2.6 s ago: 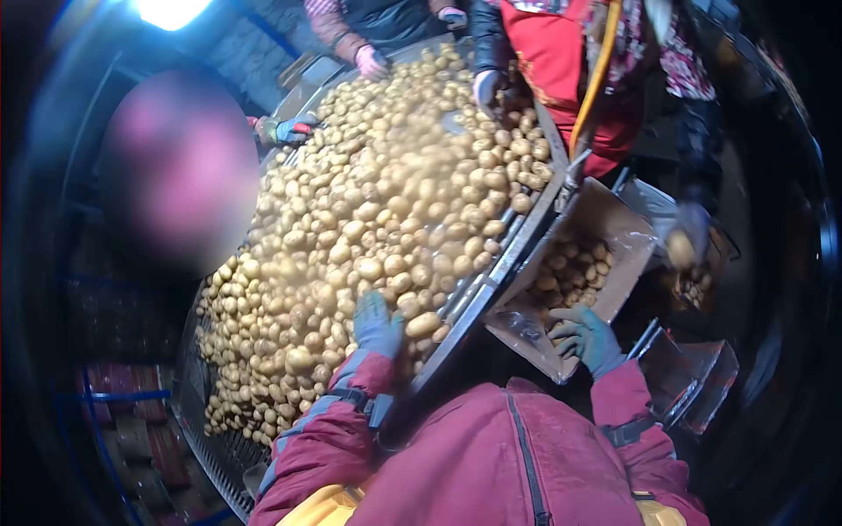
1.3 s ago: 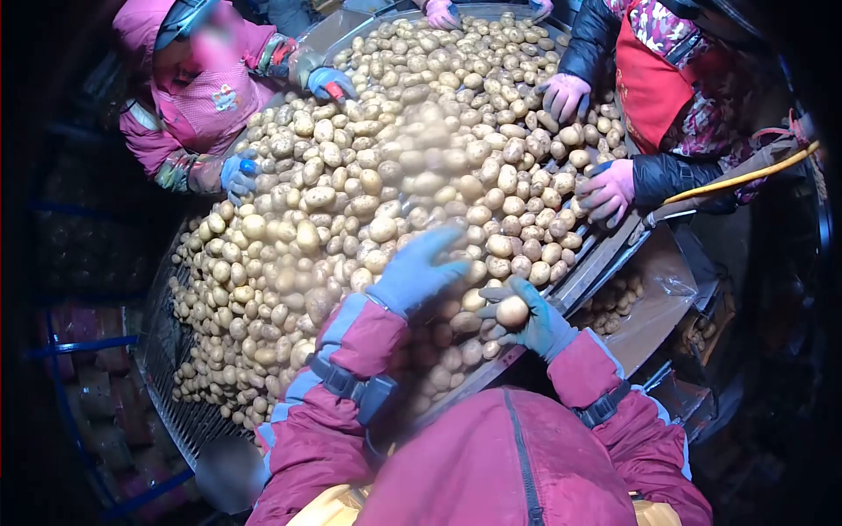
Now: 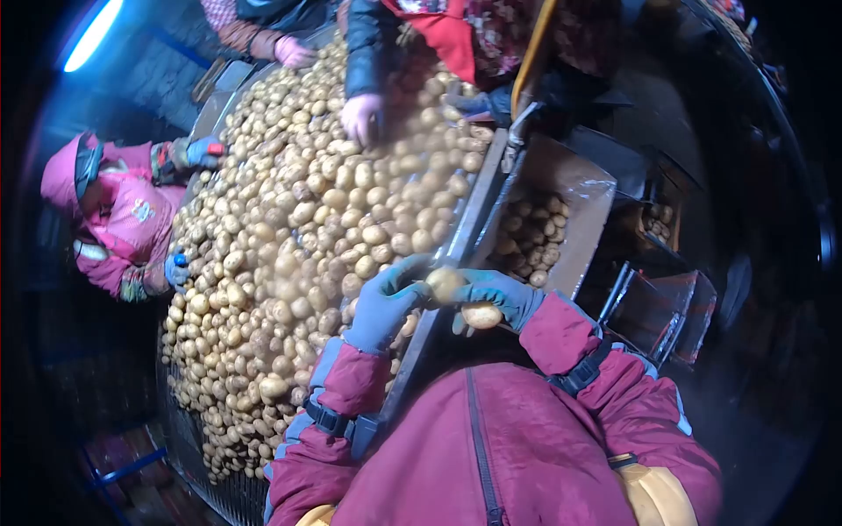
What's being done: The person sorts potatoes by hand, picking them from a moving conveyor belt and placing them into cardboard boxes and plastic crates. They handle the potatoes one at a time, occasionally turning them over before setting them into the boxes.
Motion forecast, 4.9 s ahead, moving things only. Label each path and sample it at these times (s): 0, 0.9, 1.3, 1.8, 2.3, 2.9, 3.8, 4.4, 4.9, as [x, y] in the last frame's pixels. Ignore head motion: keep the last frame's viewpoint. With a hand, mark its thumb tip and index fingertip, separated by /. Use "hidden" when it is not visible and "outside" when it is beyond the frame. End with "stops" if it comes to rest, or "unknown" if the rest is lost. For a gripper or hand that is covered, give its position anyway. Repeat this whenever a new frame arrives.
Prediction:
round pale potato: [482, 314] [608, 336] [599, 297] [449, 311] [417, 311] [411, 308] [505, 323] [590, 343] [612, 324]
greenish yellow potato: [445, 283] [608, 298] hidden hidden hidden hidden hidden hidden hidden
oval yellow potato: hidden hidden hidden hidden hidden [294, 263] [484, 287] [589, 310] [615, 292]
left hand: [423, 287]/[426, 258] [493, 292]/[495, 281] [483, 307]/[488, 291] [283, 286]/[272, 274] [257, 267]/[239, 257] [295, 270]/[293, 244] [459, 296]/[459, 269] [427, 299]/[429, 285] [423, 298]/[423, 281]
right hand: [451, 293]/[432, 285] [610, 308]/[594, 304] [605, 266]/[584, 260] [431, 287]/[415, 292] [396, 289]/[384, 297] [385, 284]/[377, 293] [486, 295]/[475, 301] [593, 314]/[576, 314] [620, 294]/[603, 291]

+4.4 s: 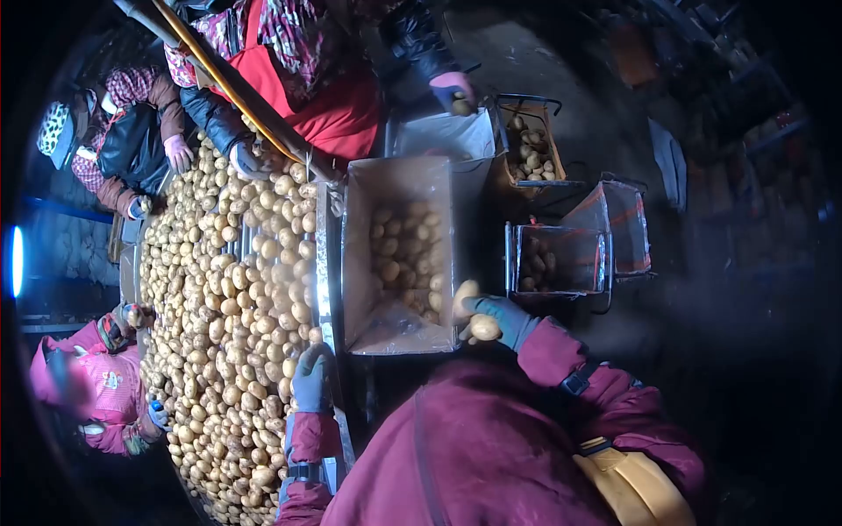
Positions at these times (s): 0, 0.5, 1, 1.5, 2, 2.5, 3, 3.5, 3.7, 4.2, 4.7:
round pale potato: [484, 327] [504, 296] [446, 279] [325, 367] [307, 376] [298, 371] [296, 370] [310, 369] [312, 367] [283, 388] [310, 387]
oval yellow potato: [466, 299] [490, 265] hidden hidden hidden hidden hidden hidden hidden hidden hidden
brownish oval potato: hidden hidden hidden hidden hidden hidden hidden hidden hidden [267, 380] [288, 376]
left hand: [323, 358]/[320, 346] [322, 358]/[316, 344] [324, 359]/[325, 350] [237, 405]/[225, 401] [189, 395]/[183, 389] [191, 375]/[188, 370] [179, 365]/[175, 362] [202, 352]/[185, 350] [185, 359]/[187, 348] [252, 368]/[272, 359] [278, 375]/[280, 366]
right hand: [468, 301]/[458, 307] [492, 266]/[479, 269] [429, 248]/[416, 255] [297, 354]/[299, 362] [285, 365]/[289, 374] [280, 361]/[283, 369] [276, 359]/[281, 369] [284, 356]/[289, 367] [288, 356]/[292, 368] [250, 382]/[255, 381] [277, 377]/[284, 383]

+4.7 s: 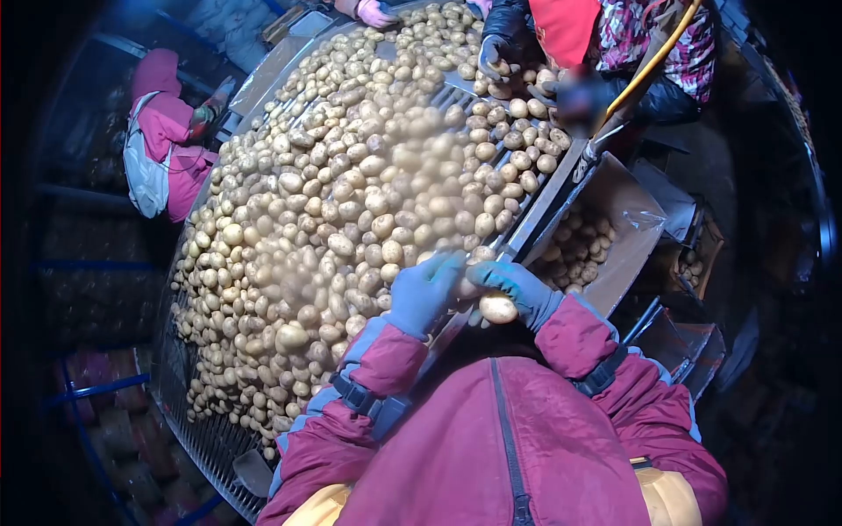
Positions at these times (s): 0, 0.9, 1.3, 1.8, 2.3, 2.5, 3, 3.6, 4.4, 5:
round pale potato: [497, 308] [516, 319] [596, 278] hidden hidden hidden hidden hidden hidden hidden
brownish oval potato: [471, 279] [486, 288] [588, 248] hidden hidden hidden hidden hidden hidden hidden
left hand: [458, 270]/[456, 260] [469, 268]/[478, 263] [339, 284]/[326, 273] [338, 268]/[308, 263] [384, 255]/[359, 231] [313, 293]/[300, 282] [373, 287]/[352, 263] [321, 290]/[312, 272] [354, 263]/[347, 257] [338, 257]/[336, 254]
right hand: [472, 274]/[461, 282] [496, 275]/[479, 295] [604, 247]/[603, 235] [445, 256]/[435, 264] [430, 285]/[424, 295] [427, 282]/[424, 293] [435, 284]/[430, 294] [436, 280]/[426, 283] [436, 257]/[435, 236] [436, 256]/[431, 239]

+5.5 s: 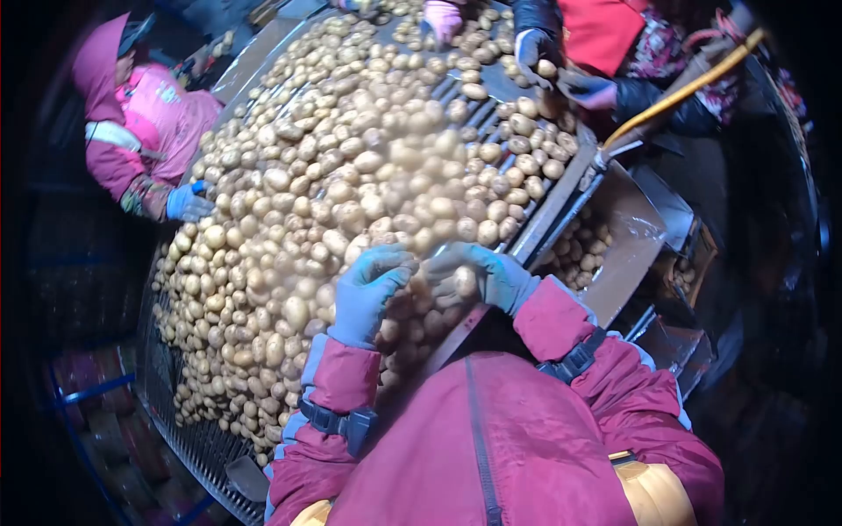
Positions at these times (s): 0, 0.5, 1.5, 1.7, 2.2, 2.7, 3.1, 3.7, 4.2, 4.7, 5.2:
small blemished potato: [462, 281] [523, 310] [649, 368] [659, 383] [651, 400] [676, 436] [681, 432] [671, 435] hidden hidden hidden
left hand: [407, 272]/[405, 257] [517, 296]/[519, 277] [499, 307]/[488, 270] stops
right hand: [458, 250]/[433, 265] [523, 267]/[498, 275] [667, 347]/[645, 342] [674, 367]/[657, 360] [668, 386]/[653, 376] [692, 430]/[686, 419] [697, 426]/[689, 415] [686, 429]/[679, 418] [708, 388]/[697, 381] [559, 259]/[531, 275] [527, 190]/[531, 174]

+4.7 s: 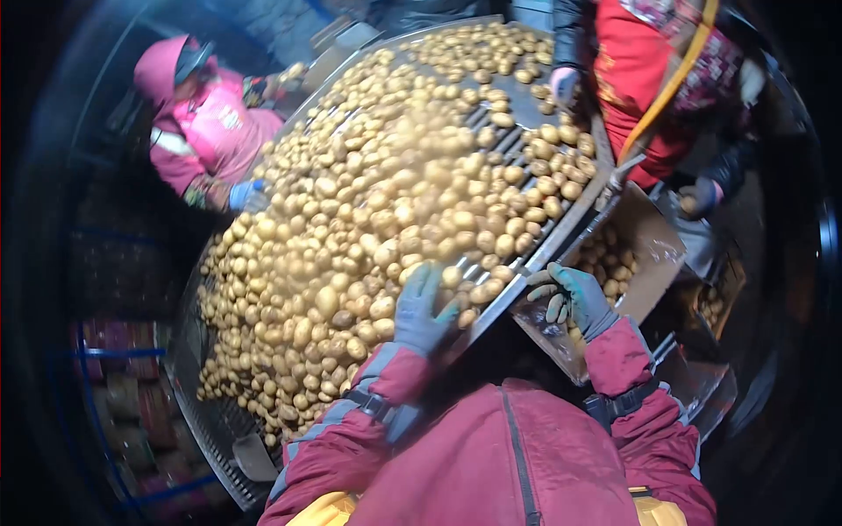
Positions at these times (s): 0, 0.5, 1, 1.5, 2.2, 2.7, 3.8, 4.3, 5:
oblong tan potato: hidden hidden hidden hidden hidden hidden hidden [426, 282] [416, 327]
left hand: [457, 303]/[438, 264] [431, 267]/[382, 241] [443, 216]/[400, 196] [457, 206]/[436, 180] [409, 159]/[408, 144] [418, 167]/[412, 150] [373, 325]/[374, 307] [334, 292]/[319, 281] [308, 341]/[290, 328]
right hand: [557, 265]/[533, 280] [541, 208]/[546, 193] [528, 213]/[534, 188] [528, 210]/[533, 188] [527, 207]/[532, 184] [530, 210]/[534, 186] [394, 294]/[388, 300] [412, 268]/[419, 257] [398, 314]/[393, 317]

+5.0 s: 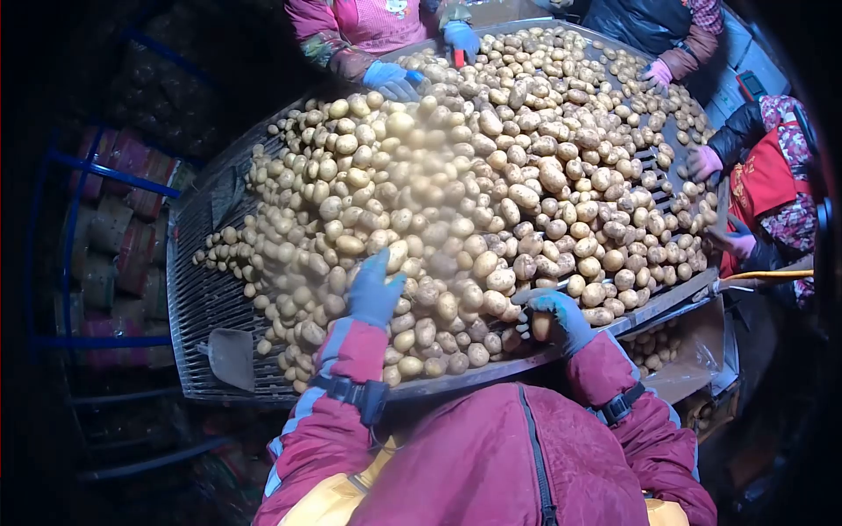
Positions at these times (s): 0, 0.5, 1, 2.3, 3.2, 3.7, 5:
oblong tan potato: [541, 322] [547, 323] [573, 326] [647, 390] hidden hidden hidden
long pale potato: hidden [467, 231] [559, 296] [654, 364] hidden hidden hidden
left hand: [400, 274]/[384, 249] [481, 241]/[461, 223] [566, 311]/[566, 277] [505, 290]/[504, 258] [479, 223]/[455, 187] [498, 153]/[491, 136] [559, 208]/[551, 197]
right hand: [531, 301]/[518, 299] [544, 294]/[530, 297] [577, 287]/[555, 289] [668, 367]/[650, 362] [647, 273]/[662, 258] [646, 270]/[667, 254] [655, 264]/[672, 253]

